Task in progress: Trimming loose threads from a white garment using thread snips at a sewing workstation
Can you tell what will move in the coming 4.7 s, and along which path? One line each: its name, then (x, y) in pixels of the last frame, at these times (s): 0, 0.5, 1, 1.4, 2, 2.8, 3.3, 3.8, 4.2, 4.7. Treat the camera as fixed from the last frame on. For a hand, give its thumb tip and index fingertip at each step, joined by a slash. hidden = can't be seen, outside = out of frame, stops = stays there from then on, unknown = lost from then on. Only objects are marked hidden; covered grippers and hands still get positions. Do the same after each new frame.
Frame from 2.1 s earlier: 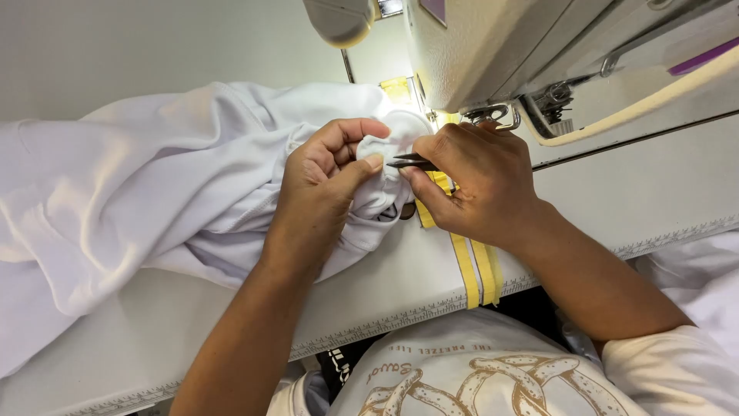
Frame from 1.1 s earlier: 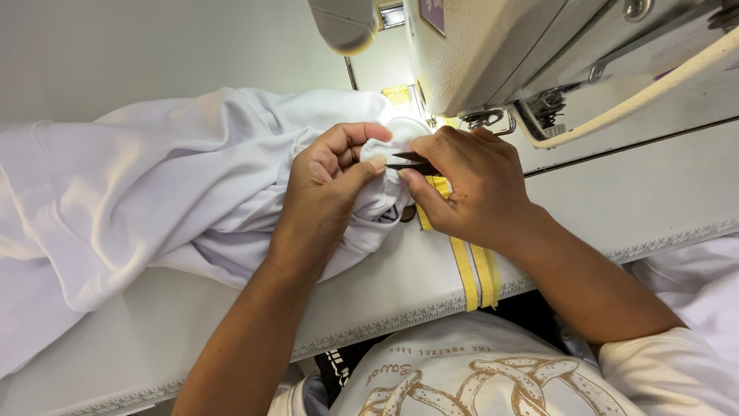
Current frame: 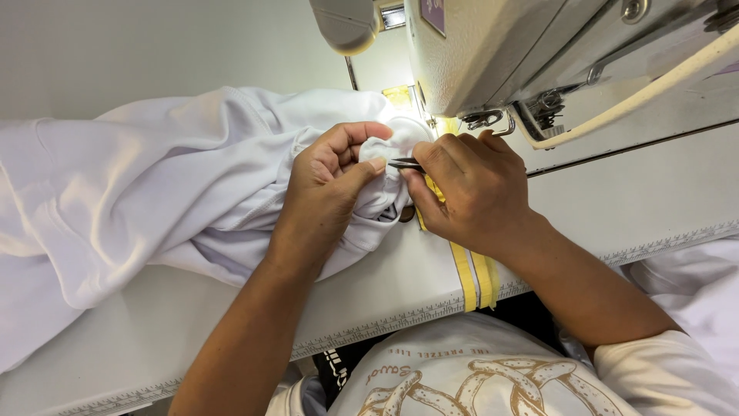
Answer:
red and black thread snips: (425, 166) (430, 167) (413, 168) (441, 161) (446, 171) (440, 161) (432, 177) (444, 166) stops
right hand: (409, 164)/(418, 160) (408, 170)/(412, 154) (408, 168)/(414, 164) (408, 161)/(418, 172) (411, 166)/(425, 185) (416, 170)/(425, 145) (411, 182)/(419, 164) (421, 168)/(431, 155) stops

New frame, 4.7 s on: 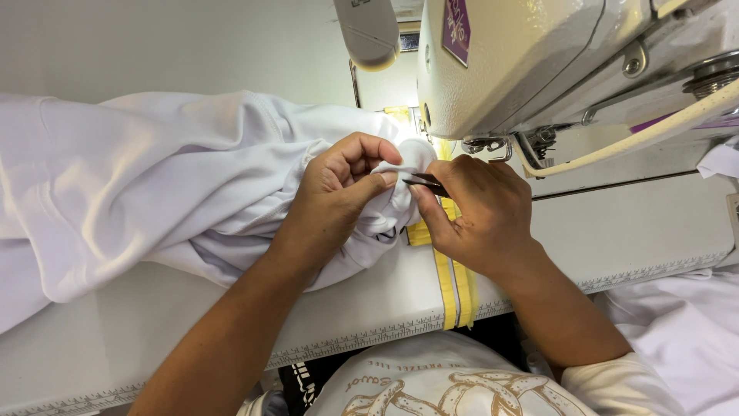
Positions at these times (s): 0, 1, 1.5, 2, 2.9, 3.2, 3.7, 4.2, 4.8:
white garment: (204, 192) (205, 191) (205, 191) (205, 192) (144, 219) (149, 221) (171, 197) (195, 188) (194, 184)
red and black thread snips: (441, 186) (434, 188) (441, 186) (436, 187) (437, 180) (445, 180) (413, 186) (429, 174) (430, 178)
left hand: (399, 177)/(405, 157) (399, 179)/(404, 158) (397, 179)/(403, 155) (397, 176)/(402, 153) (387, 180)/(396, 171) (403, 195)/(404, 165) (359, 156)/(358, 131) (374, 167)/(375, 147) (372, 173)/(375, 150)
right hand: (419, 184)/(426, 175) (417, 191)/(425, 178) (417, 187)/(427, 175) (421, 191)/(428, 178) (403, 183)/(405, 197) (411, 188)/(409, 197) (395, 193)/(389, 145) (408, 178)/(425, 161) (406, 181)/(425, 169)

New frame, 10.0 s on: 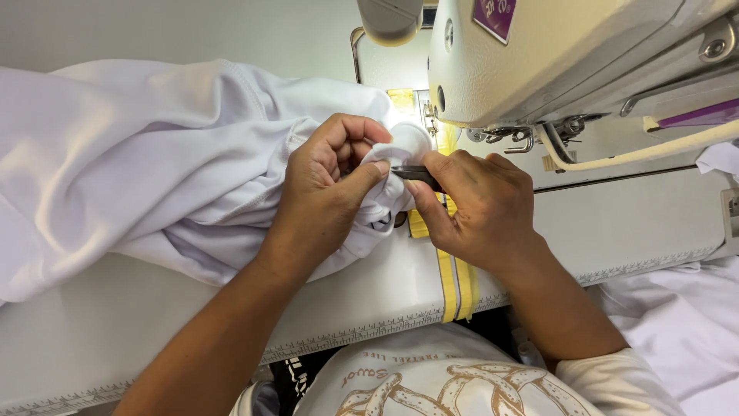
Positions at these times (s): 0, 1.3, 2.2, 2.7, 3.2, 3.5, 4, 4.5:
red and black thread snips: (434, 177) (445, 168) (463, 169) (463, 174) (455, 174) (452, 179) (452, 178) (446, 176)
left hand: (384, 164)/(388, 143) (388, 161)/(388, 136) (398, 168)/(403, 155) (397, 170)/(410, 156) (397, 166)/(410, 155) (398, 166)/(409, 153) stops
right hand: (414, 180)/(424, 163) (417, 181)/(429, 181) (413, 175)/(429, 188) (413, 177)/(433, 187) (412, 182)/(454, 161) (414, 177)/(448, 169) (425, 171)/(453, 176) (419, 167)/(452, 181)

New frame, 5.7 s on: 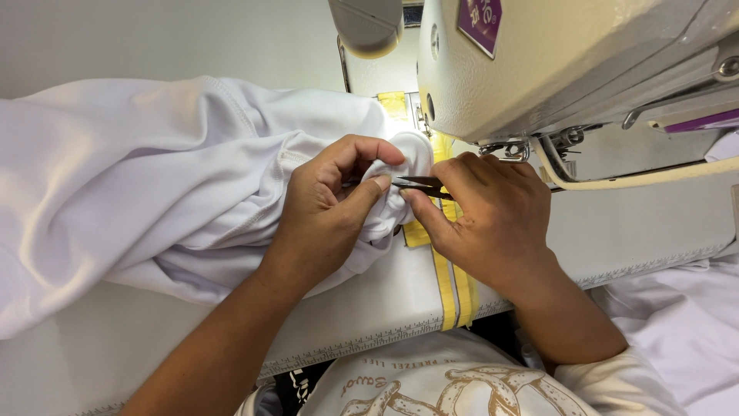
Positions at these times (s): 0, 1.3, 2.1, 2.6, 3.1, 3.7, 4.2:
white garment: (180, 193) hidden (115, 364) outside outside outside (104, 310)
red and black thread snips: (440, 187) outside (432, 258) (437, 287) (444, 282) (441, 300) hidden
left hand: (387, 176)/(399, 162) outside (335, 248)/(340, 200) (394, 318)/(391, 317) (362, 330)/(380, 323) (378, 324)/(386, 326) (343, 184)/(355, 193)
right hand: (409, 185)/(440, 186) outside (381, 262)/(387, 249) (383, 280)/(397, 293) (396, 276)/(395, 298) (399, 284)/(409, 301) (374, 205)/(388, 201)

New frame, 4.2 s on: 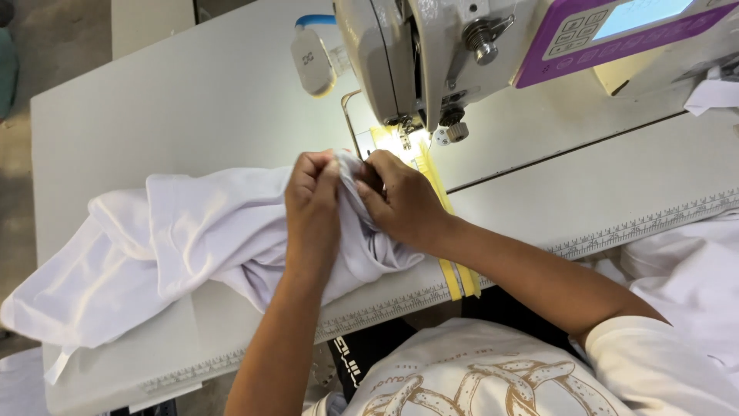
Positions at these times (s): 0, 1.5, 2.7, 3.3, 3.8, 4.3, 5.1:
white garment: (211, 239) (225, 194) (219, 195) stops
left hand: (328, 165)/(336, 169) (330, 144)/(334, 155) stops
right hand: (361, 183)/(372, 181) (362, 159)/(354, 184) (363, 164)/(356, 190) (367, 174)/(363, 196) (362, 164)/(361, 191) (370, 174)/(365, 196) (367, 171)/(367, 194)

